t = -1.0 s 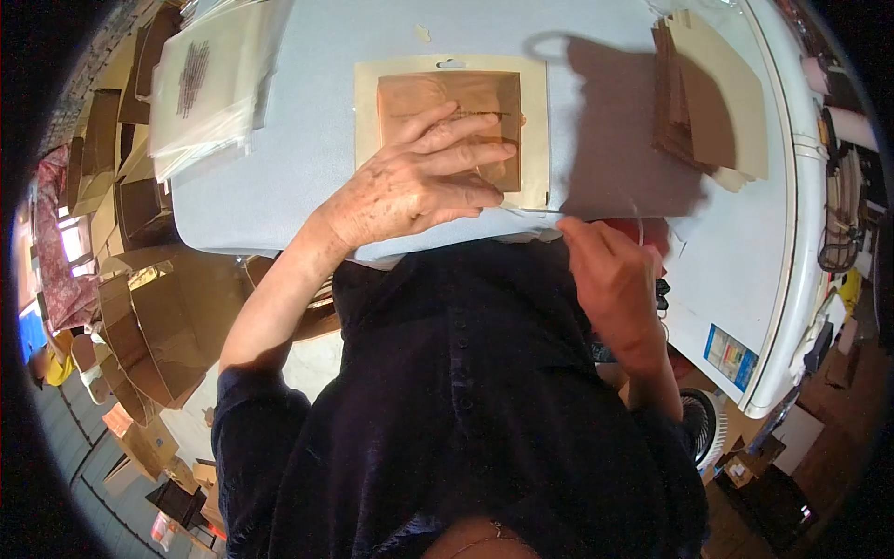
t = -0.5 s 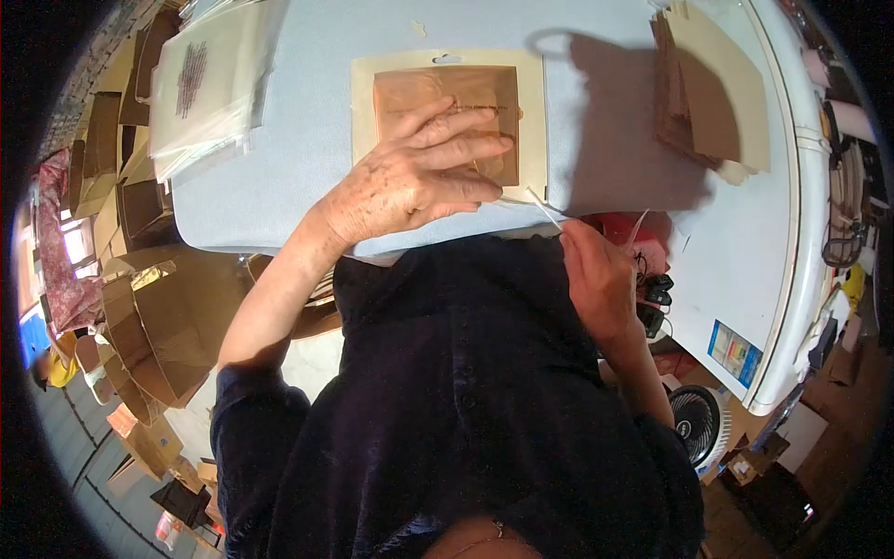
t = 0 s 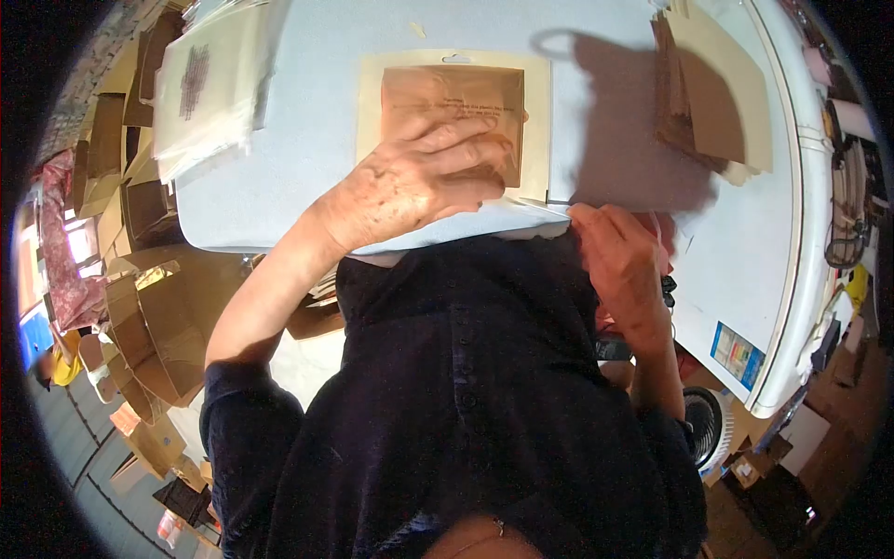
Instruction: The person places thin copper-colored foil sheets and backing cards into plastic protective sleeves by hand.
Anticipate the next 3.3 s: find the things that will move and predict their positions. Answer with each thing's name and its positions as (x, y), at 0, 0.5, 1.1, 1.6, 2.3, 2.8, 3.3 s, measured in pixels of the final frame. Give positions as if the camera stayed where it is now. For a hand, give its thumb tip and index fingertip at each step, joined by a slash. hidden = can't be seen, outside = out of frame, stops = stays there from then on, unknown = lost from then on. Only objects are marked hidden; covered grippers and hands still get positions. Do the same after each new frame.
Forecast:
thin white adhesive liner strip: (550, 208) (549, 211) (549, 204) (536, 221) (528, 214) (543, 211) (575, 193)
left hand: (471, 215)/(490, 192) (469, 199)/(501, 196) (468, 205)/(499, 202) (469, 215)/(499, 202) (491, 223)/(499, 201) stops
right hand: (581, 233)/(577, 209) (584, 227)/(579, 212) (564, 227)/(559, 208) (556, 259)/(550, 225) (549, 253)/(541, 226) (547, 241)/(545, 221) (557, 230)/(558, 230)

